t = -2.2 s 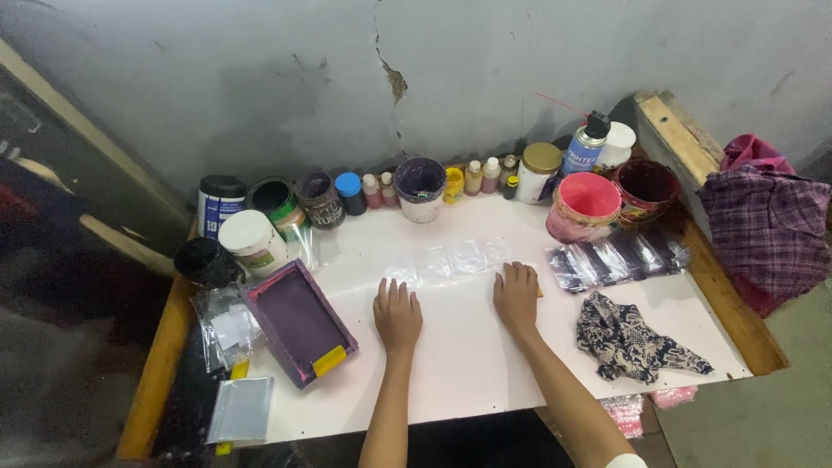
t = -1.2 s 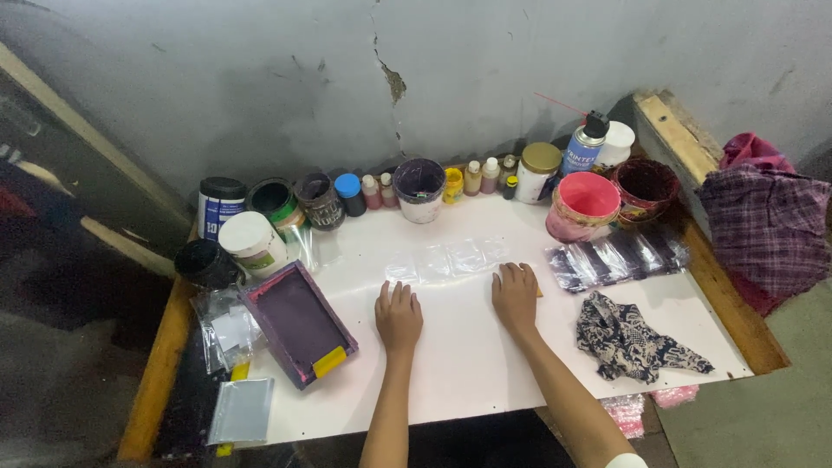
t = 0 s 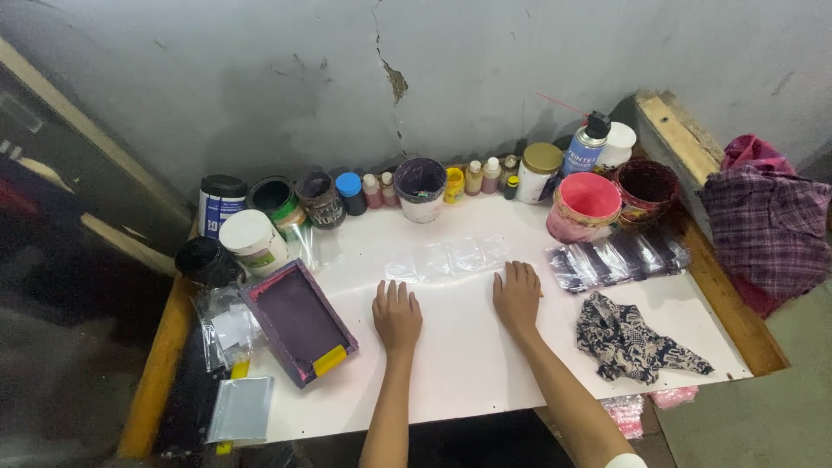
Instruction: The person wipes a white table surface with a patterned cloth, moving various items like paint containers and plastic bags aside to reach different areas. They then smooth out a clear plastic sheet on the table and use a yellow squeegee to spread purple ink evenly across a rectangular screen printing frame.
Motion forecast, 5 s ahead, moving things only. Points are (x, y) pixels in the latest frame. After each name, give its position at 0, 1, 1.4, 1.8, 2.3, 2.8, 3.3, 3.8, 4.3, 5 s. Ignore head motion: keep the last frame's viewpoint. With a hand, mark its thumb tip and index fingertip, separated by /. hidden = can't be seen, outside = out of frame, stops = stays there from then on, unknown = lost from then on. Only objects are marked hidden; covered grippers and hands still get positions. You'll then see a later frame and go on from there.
left hand: (409, 293)/(404, 284) (409, 294)/(397, 284) (411, 292)/(397, 281) (404, 278)/(376, 267) (420, 284)/(387, 265) (419, 282)/(387, 264) (412, 282)/(382, 265) (428, 308)/(407, 287) (427, 324)/(401, 306) (426, 334)/(425, 324)
right hand: (498, 274)/(507, 264) (496, 275)/(507, 265) (493, 276)/(505, 263) (475, 275)/(509, 249) (473, 265)/(500, 250) (473, 264)/(500, 250) (475, 267)/(504, 247) (477, 281)/(506, 262) (495, 299)/(519, 284) (497, 310)/(519, 293)

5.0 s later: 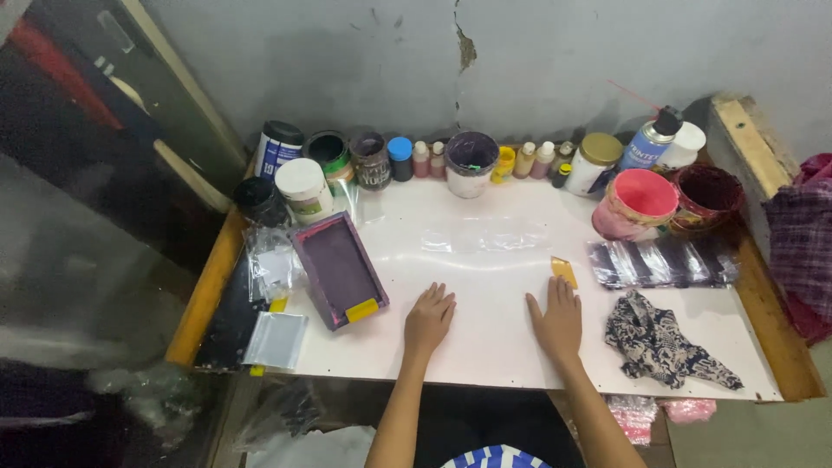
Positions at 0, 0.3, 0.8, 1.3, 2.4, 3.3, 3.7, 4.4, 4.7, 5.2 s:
purple screen printing frame: (339, 269) (339, 269) (339, 269) (339, 271) (524, 234) (534, 228) stops
left hand: (454, 304)/(454, 295) (453, 304)/(454, 295) (459, 331)/(448, 334) (333, 320)/(314, 309) (502, 275)/(492, 256) (513, 267)/(506, 248) (516, 265)/(508, 247) (493, 267)/(488, 255) (487, 270)/(486, 260) (493, 269)/(497, 262)
right hand: (528, 293)/(552, 281) (528, 293)/(551, 281) (506, 306)/(510, 294) (384, 319)/(393, 285) (555, 287)/(557, 269) (564, 274)/(567, 260) (564, 274)/(569, 260) (580, 281)/(582, 270) (534, 227)/(539, 215) (485, 147)/(488, 148)

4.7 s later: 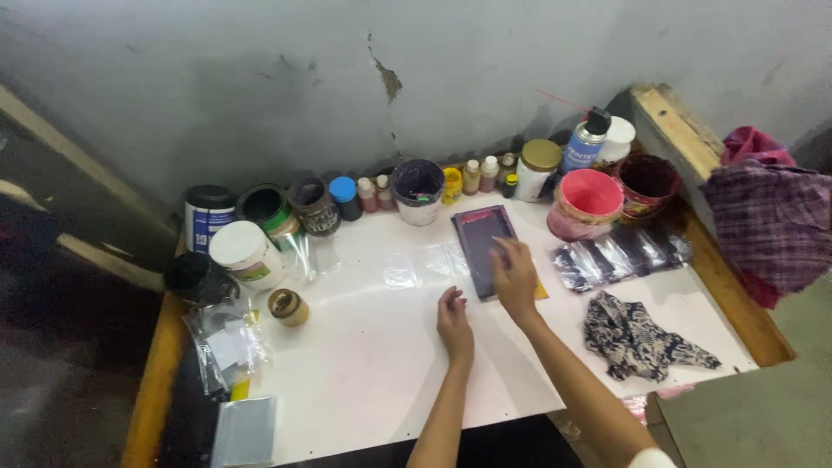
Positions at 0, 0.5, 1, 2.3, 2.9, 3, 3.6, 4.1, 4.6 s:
green-handled ink spatula: (422, 198) (428, 187) (467, 184) (530, 273) (528, 278) (528, 279) (543, 255) (439, 180) (437, 196)
left hand: (456, 298)/(453, 288) (461, 298)/(464, 289) (460, 299)/(462, 290) (495, 303)/(478, 280) (495, 303)/(475, 281) (496, 303)/(475, 282) (492, 305)/(470, 282) (490, 304)/(464, 281) (497, 307)/(460, 281)
right hand: (492, 250)/(494, 237) (427, 177)/(431, 176) (485, 179)/(483, 185) (532, 280)/(544, 285) (528, 283)/(538, 287) (528, 281)/(539, 286) (537, 252)/(552, 254) (428, 178)/(440, 177) (494, 240)/(500, 226)

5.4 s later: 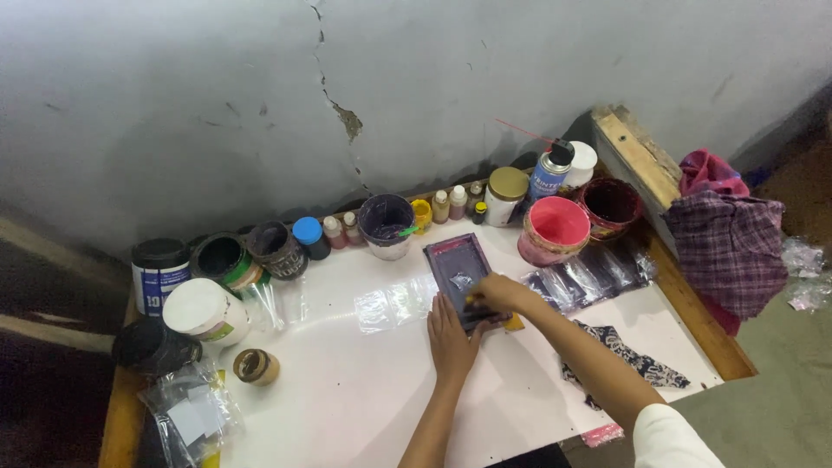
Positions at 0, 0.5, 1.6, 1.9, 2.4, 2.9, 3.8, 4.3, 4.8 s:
yellow squeegee: (474, 300) (453, 260) (476, 311) (458, 262) (457, 264) (467, 291) (473, 305) (457, 261) (457, 264)
left hand: (487, 325)/(446, 296) (488, 321)/(446, 296) (484, 327)/(445, 297) (487, 322)/(445, 296) (487, 322)/(445, 295) (484, 326)/(445, 296) (443, 289)/(435, 268) stops
right hand: (469, 303)/(471, 301) (451, 260)/(445, 260) (478, 331)/(471, 311) (457, 265)/(453, 262) (454, 264)/(450, 262) (469, 293)/(462, 290) (473, 306)/(470, 308) (457, 262)/(452, 263) (459, 263)/(452, 262)

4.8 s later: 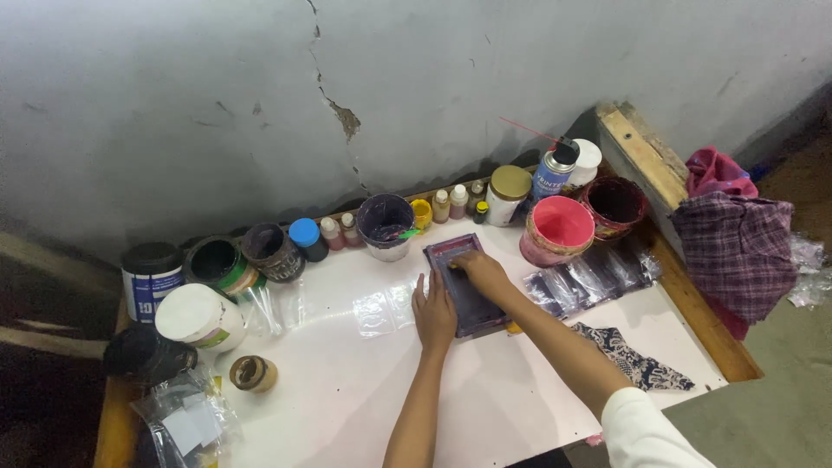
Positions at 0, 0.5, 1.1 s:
yellow squeegee: (458, 265) (471, 305) (455, 268)
right hand: (460, 264)/(453, 263) (478, 307)/(467, 305) (458, 268)/(451, 271)

